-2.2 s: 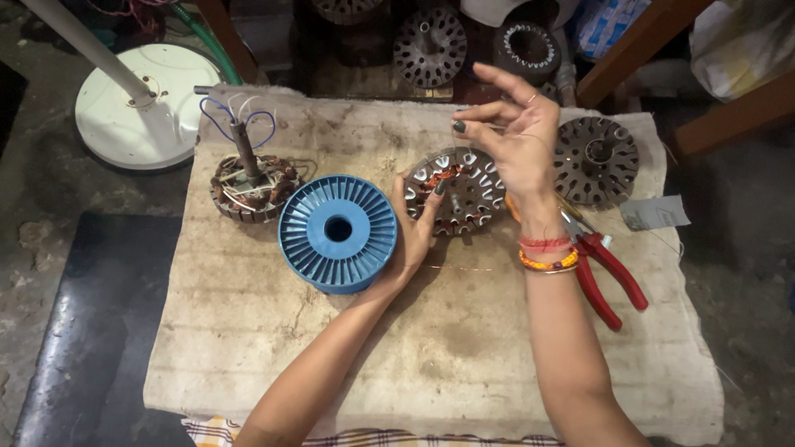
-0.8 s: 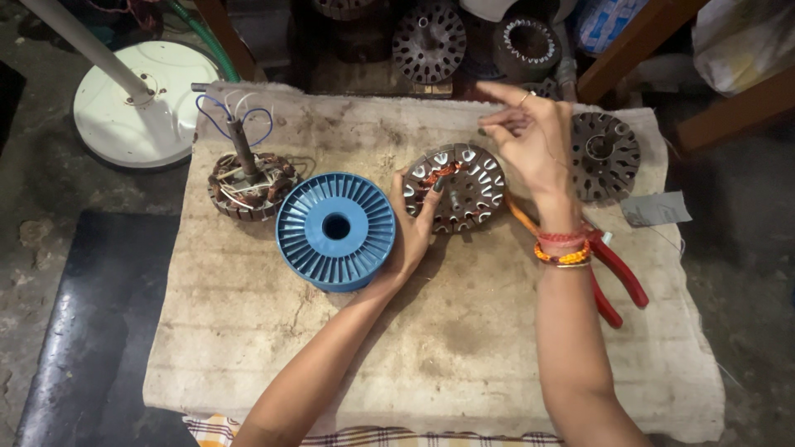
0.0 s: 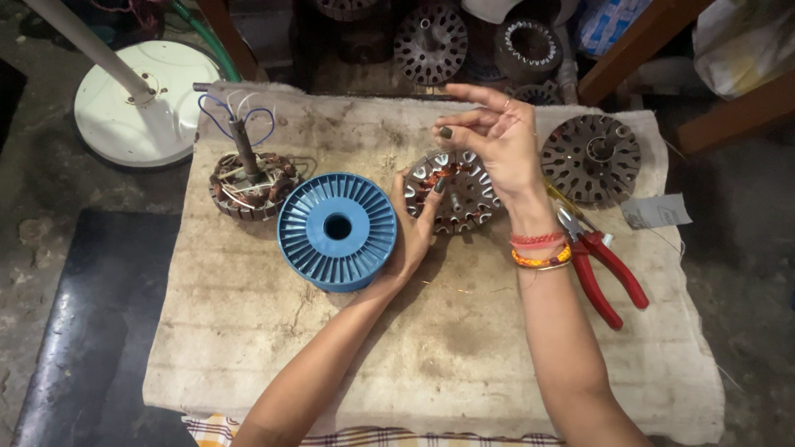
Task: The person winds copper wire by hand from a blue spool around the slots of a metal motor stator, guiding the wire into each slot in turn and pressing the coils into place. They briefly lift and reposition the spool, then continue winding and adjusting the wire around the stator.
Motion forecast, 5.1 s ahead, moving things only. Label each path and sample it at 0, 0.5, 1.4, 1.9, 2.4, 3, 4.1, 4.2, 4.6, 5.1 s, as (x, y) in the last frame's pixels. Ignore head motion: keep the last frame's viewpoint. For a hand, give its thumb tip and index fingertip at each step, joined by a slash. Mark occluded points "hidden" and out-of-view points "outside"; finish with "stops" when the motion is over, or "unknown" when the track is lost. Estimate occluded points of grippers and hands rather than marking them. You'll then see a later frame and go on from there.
thin copper wire: (437, 128) (538, 222) (472, 188) (497, 179) (488, 132) (454, 123) (563, 182) (571, 192) (539, 136) (484, 181)
left hand: (439, 187)/(423, 169) (438, 189)/(421, 170) (437, 191)/(421, 171) (438, 189)/(421, 171) (439, 189)/(422, 170) (441, 188)/(423, 170) (440, 187)/(425, 168) (440, 188)/(422, 168) (436, 193)/(398, 173) (437, 190)/(424, 181)
right hand: (446, 126)/(449, 85) (550, 215)/(517, 173) (478, 184)/(480, 116) (510, 167)/(507, 81) (502, 132)/(510, 58) (466, 124)/(485, 51) (592, 183)/(567, 123) (595, 185)/(576, 143) (542, 143)/(550, 96) (491, 179)/(490, 117)

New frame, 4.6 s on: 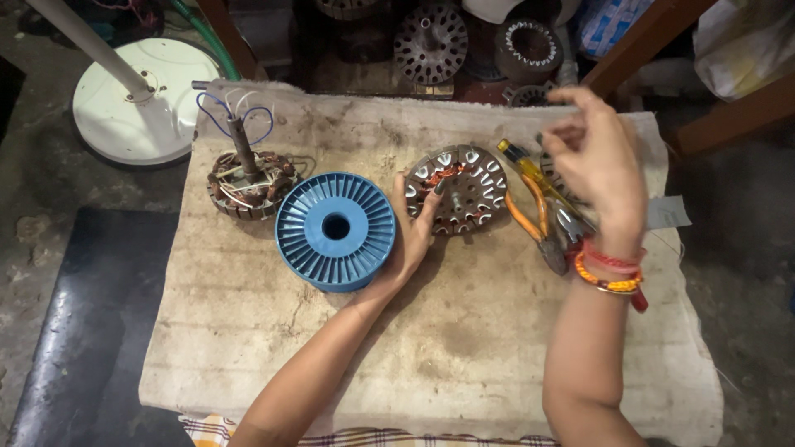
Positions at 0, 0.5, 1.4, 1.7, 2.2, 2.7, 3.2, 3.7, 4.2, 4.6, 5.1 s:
thin copper wire: (539, 137) (483, 182) (486, 124) (451, 131) (556, 183) (473, 165) (494, 162) (491, 152) (490, 112) (455, 119) (541, 177)
left hand: (436, 193)/(398, 173) (437, 191)/(424, 181) (439, 190)/(407, 171) (438, 190)/(422, 176) (435, 190)/(399, 171) (436, 190)/(420, 174) (438, 191)/(425, 181) (439, 190)/(425, 178) stops
right hand: (542, 144)/(550, 96) (490, 180)/(490, 118) (496, 120)/(489, 67) (458, 136)/(463, 71) (570, 184)/(545, 141) (479, 167)/(491, 106) (500, 168)/(503, 107) (513, 153)/(484, 100) (503, 116)/(488, 65) (466, 109)/(472, 59) (552, 177)/(538, 114)

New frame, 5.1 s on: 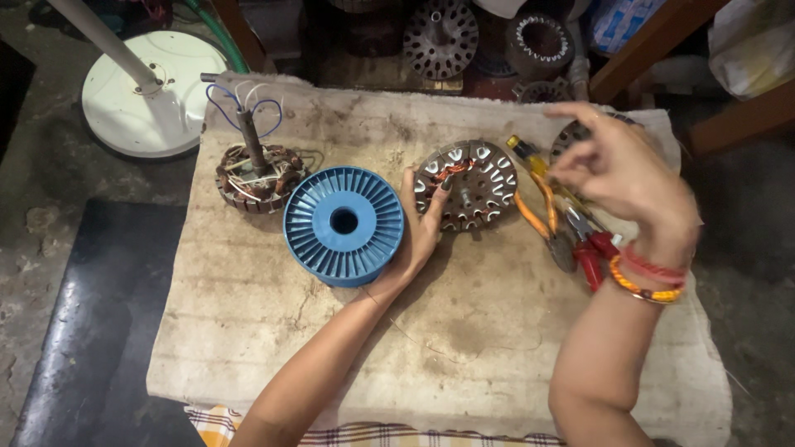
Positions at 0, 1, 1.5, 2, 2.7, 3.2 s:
thin copper wire: (549, 175) (495, 160) (497, 152) (500, 118) (479, 122) (554, 188)
right hand: (560, 175)/(547, 111) (501, 162)/(504, 93) (515, 149)/(491, 100) (512, 114)/(506, 62) (488, 121)/(500, 61) (566, 188)/(551, 144)

